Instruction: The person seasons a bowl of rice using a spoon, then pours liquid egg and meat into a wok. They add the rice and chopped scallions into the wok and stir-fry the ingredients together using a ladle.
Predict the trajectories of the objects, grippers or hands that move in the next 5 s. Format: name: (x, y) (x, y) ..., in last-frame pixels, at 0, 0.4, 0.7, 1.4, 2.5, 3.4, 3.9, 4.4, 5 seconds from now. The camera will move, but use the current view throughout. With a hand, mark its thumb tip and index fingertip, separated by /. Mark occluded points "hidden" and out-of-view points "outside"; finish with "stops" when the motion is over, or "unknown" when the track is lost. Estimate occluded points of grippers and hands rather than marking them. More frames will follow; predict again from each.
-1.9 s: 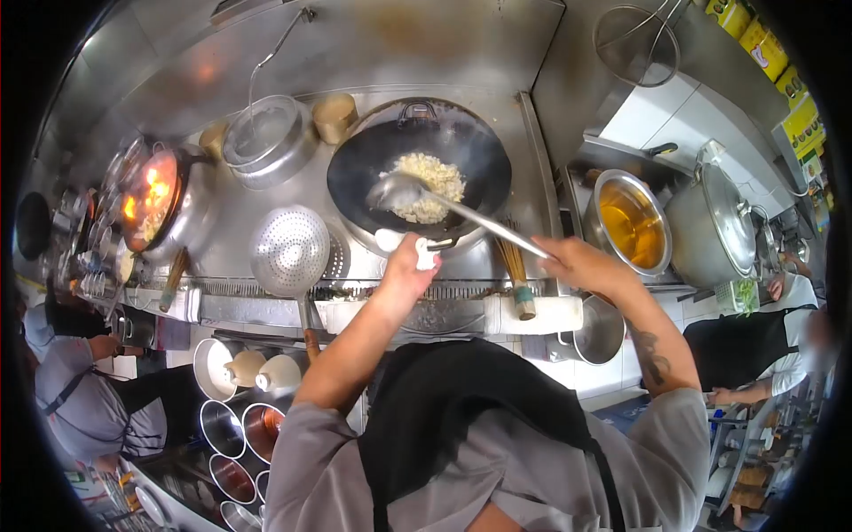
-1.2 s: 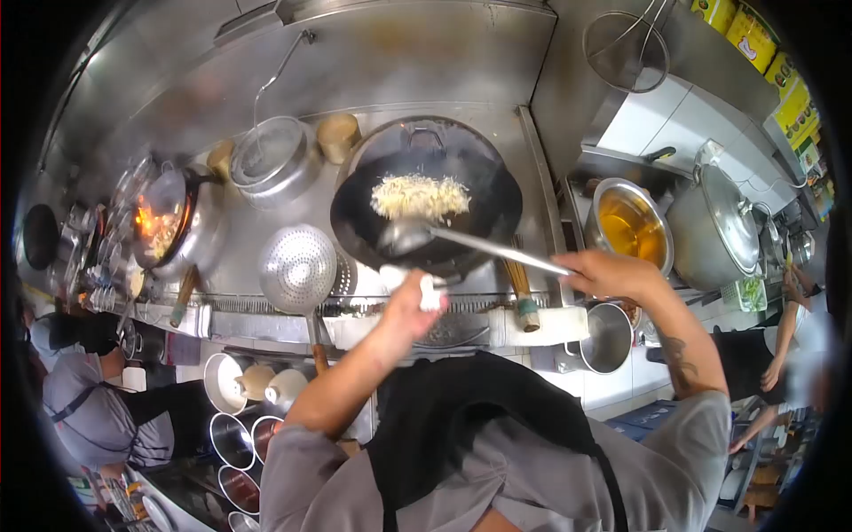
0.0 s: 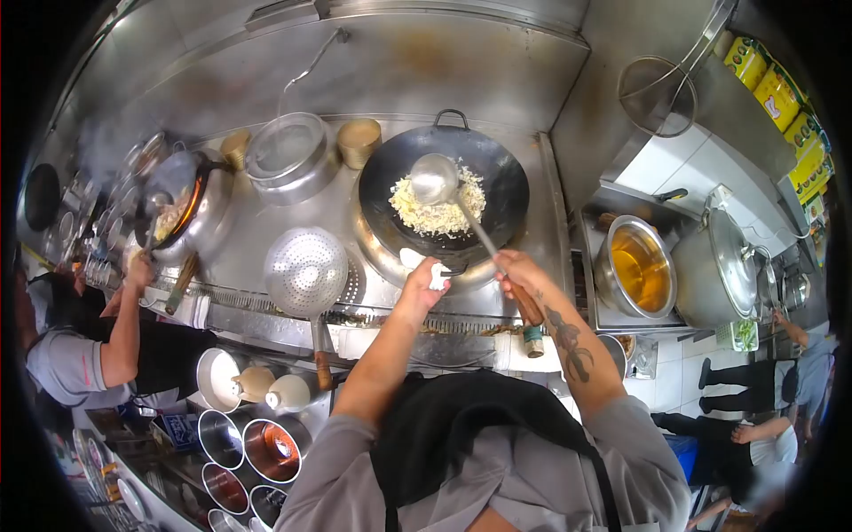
black wok: (443, 190) (443, 190) (443, 203) (452, 242) (444, 192) (441, 193) (448, 222) (455, 226) (448, 224)
steel ladle with wooden handle: (477, 227) (471, 227) (510, 239) (516, 227) (483, 241) (472, 244) (509, 275) (520, 238) (530, 218)
white folded cloth: (426, 269) (425, 268) (436, 284) (435, 348) (424, 268) (423, 269) (434, 295) (433, 304) (425, 321)
left hand: (438, 258)/(438, 260) (438, 258)/(438, 260) (444, 273)/(447, 274) (445, 321)/(451, 323) (434, 258)/(437, 260) (433, 258)/(437, 259) (441, 292)/(448, 294) (436, 301)/(442, 307) (431, 301)/(435, 306)
right hand: (496, 256)/(492, 261) (484, 252)/(485, 243) (551, 285)/(551, 269) (557, 272)/(557, 254) (498, 257)/(490, 258) (511, 287)/(507, 271) (575, 325)/(568, 299) (574, 292)/(570, 266) (566, 286)/(566, 260)

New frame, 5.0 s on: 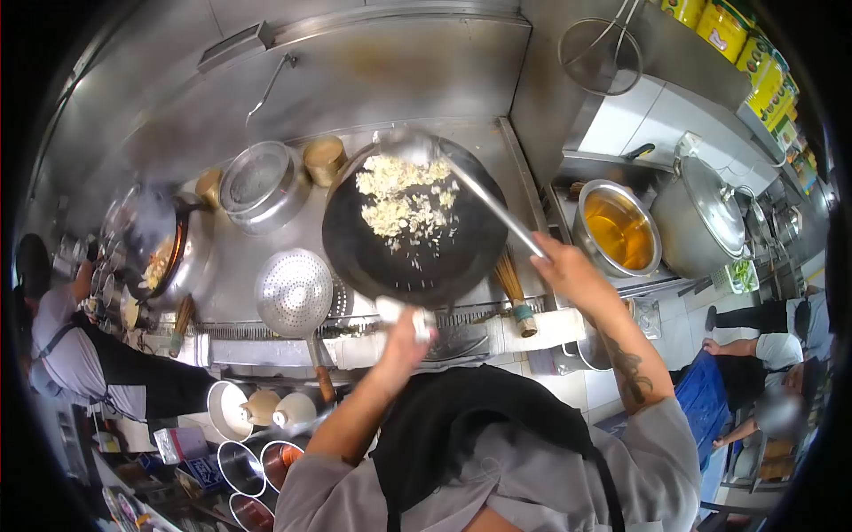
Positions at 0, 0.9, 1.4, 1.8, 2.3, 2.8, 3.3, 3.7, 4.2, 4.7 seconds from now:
black wok: (415, 221) (410, 193) (410, 195) (412, 219) (416, 225) (415, 227) (411, 198) stops
steel ladle with wooden handle: (487, 198) (451, 220) (447, 239) (467, 244) (474, 213) (477, 218) (448, 209) (416, 156) (372, 144) (381, 140)
white folded cloth: (410, 318) (398, 269) (398, 269) (405, 282) (415, 319) (413, 333) (400, 268) (401, 267) (397, 271) (366, 384)
left hand: (412, 298)/(417, 302) (404, 256)/(407, 257) (404, 256)/(407, 257) (411, 276)/(420, 278) (419, 311)/(427, 313) (418, 309)/(424, 312) (410, 259)/(414, 259) (411, 258)/(416, 259) (397, 256)/(407, 259) (373, 376)/(374, 377)
right hand: (535, 256)/(531, 232) (468, 245)/(467, 246) (496, 270)/(491, 256) (534, 283)/(524, 259) (534, 257)/(528, 234) (520, 264)/(522, 248) (506, 202)/(496, 200) (435, 95)/(447, 101) (365, 71)/(379, 77) (368, 79)/(381, 85)

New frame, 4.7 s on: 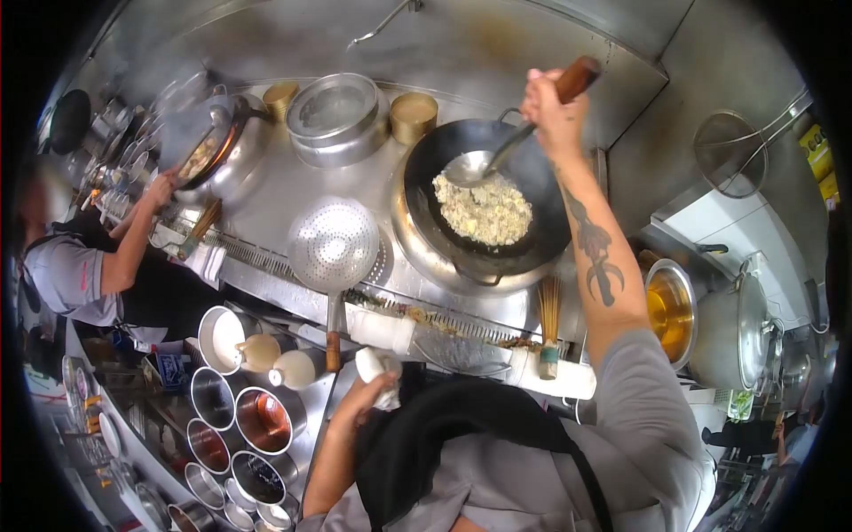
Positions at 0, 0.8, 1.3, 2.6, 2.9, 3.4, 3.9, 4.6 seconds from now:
black wok: (486, 194) (486, 194) (486, 194) (486, 194) (485, 199) (492, 200) (488, 232) (490, 230)
steel ladle with wooden handle: (514, 141) (581, 188) (574, 184) (526, 158) (512, 158) (545, 175) (554, 188) (543, 187)
white folded cloth: (379, 375) (364, 399) (359, 401) (449, 297) (466, 279) (462, 275) (464, 305) (452, 323)
left hand: (391, 372)/(390, 369) (369, 389)/(372, 388) (365, 394)/(366, 389) (433, 271)/(457, 284) (453, 253)/(475, 264) (473, 259)/(475, 264) (480, 306)/(486, 307) (462, 321)/(469, 322)
right hand: (528, 67)/(539, 82) (617, 110)/(618, 120) (603, 99)/(607, 108) (526, 87)/(536, 104) (511, 93)/(526, 107) (546, 120)/(558, 133) (605, 92)/(610, 105) (568, 105)/(569, 116)

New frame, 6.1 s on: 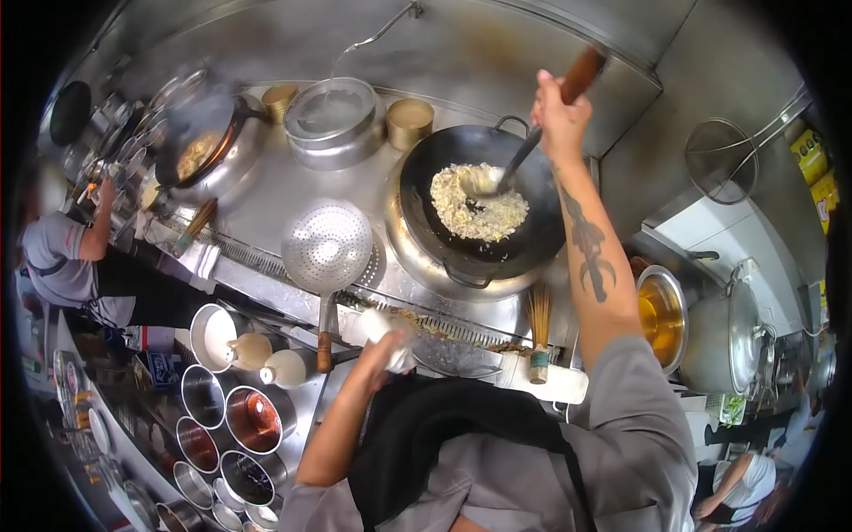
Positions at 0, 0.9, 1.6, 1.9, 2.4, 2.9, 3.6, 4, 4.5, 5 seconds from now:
black wok: (481, 201) (481, 201) (490, 212) (493, 225) (488, 257) (490, 213) (478, 202) (476, 204) (480, 223) (484, 250)
steel ladle with wooden handle: (524, 149) (499, 159) (552, 184) (545, 195) (562, 188) (583, 169) (511, 157) (512, 155) (527, 169) (561, 150)
white folded cloth: (386, 338) (429, 312) (456, 287) (456, 297) (457, 317) (447, 280) (449, 271) (448, 271) (454, 294) (435, 347)
left hand: (400, 329)/(404, 332) (411, 281)/(437, 296) (469, 278)/(474, 281) (469, 297)/(475, 298) (472, 301)/(480, 304) (459, 272)/(465, 274) (462, 265)/(468, 265) (464, 264)/(469, 265) (467, 291)/(474, 294) (452, 324)/(458, 326)
right hand: (528, 81)/(536, 94) (517, 101)/(524, 120) (586, 138)/(590, 151) (600, 115)/(597, 126) (600, 88)/(601, 108) (647, 86)/(643, 106) (520, 95)/(528, 107) (518, 97)/(524, 113) (542, 103)/(551, 119) (592, 62)/(598, 83)

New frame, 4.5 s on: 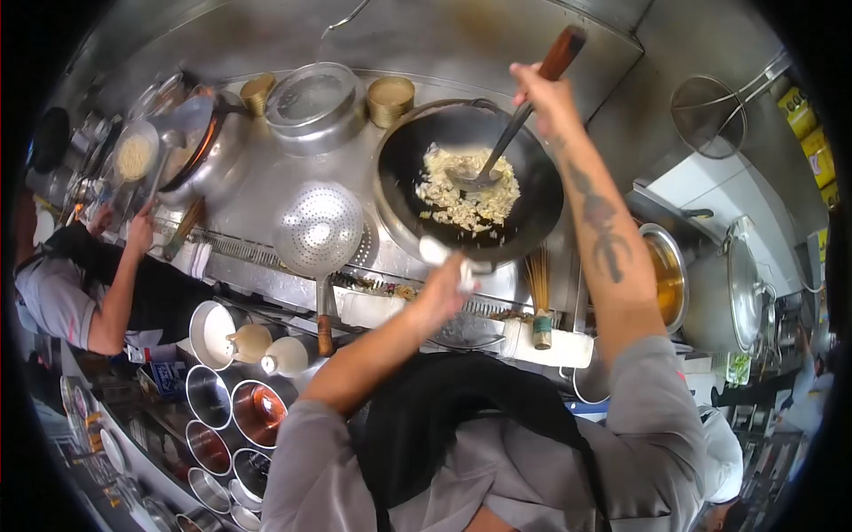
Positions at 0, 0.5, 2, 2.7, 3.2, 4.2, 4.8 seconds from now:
black wok: (470, 185) (477, 211) (467, 164) (465, 167) (470, 198) (480, 208) (468, 168)
steel ladle with wooden handle: (513, 128) (545, 104) (497, 120) (494, 126) (523, 137) (545, 119) (500, 114)
white folded cloth: (450, 261) (435, 317) (443, 239) (441, 240) (451, 277) (433, 320) (437, 239)
left hand: (463, 257)/(470, 260) (450, 293)/(457, 294) (454, 231)/(459, 234) (455, 231)/(458, 234) (462, 264)/(470, 266) (447, 299)/(454, 301) (448, 227)/(453, 232)
right hand: (522, 62)/(532, 77) (567, 17)/(575, 36) (489, 64)/(495, 79) (488, 60)/(503, 76) (546, 65)/(551, 77) (567, 45)/(572, 59) (514, 51)/(518, 70)

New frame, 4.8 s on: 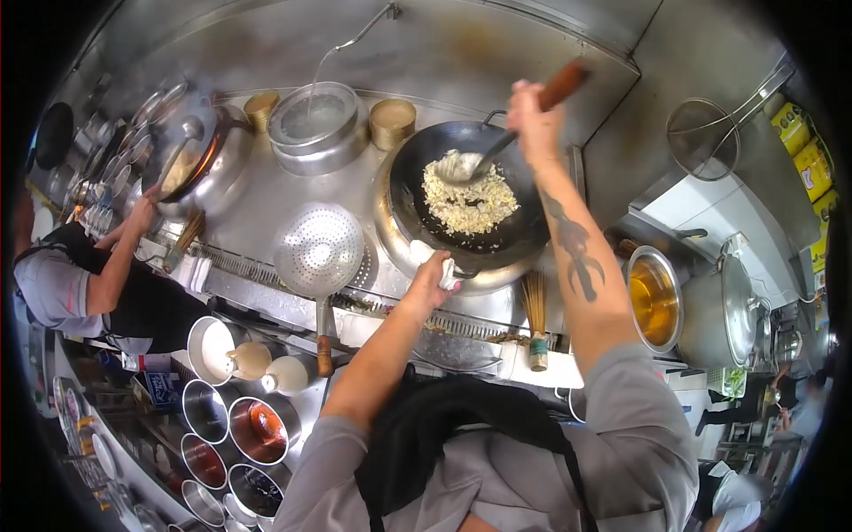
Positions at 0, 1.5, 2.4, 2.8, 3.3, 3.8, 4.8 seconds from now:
black wok: (470, 196) (470, 194) (464, 234) (465, 220) (465, 191) (464, 192) (468, 213)
steel ladle with wooden handle: (502, 144) (501, 162) (531, 154) (517, 178) (499, 150) (484, 139) (520, 174)
white folded cloth: (437, 263) (438, 264) (429, 327) (437, 304) (440, 264) (439, 263) (440, 298)
left hand: (448, 252)/(452, 257) (453, 255)/(454, 258) (440, 320)/(449, 324) (453, 300)/(460, 303) (453, 260)/(456, 261) (453, 257)/(455, 258) (449, 297)/(455, 302)
right hand: (518, 82)/(521, 100) (504, 105)/(511, 118) (563, 57)/(571, 75) (545, 102)/(547, 111) (506, 85)/(511, 99) (490, 80)/(495, 96) (544, 100)/(546, 115)

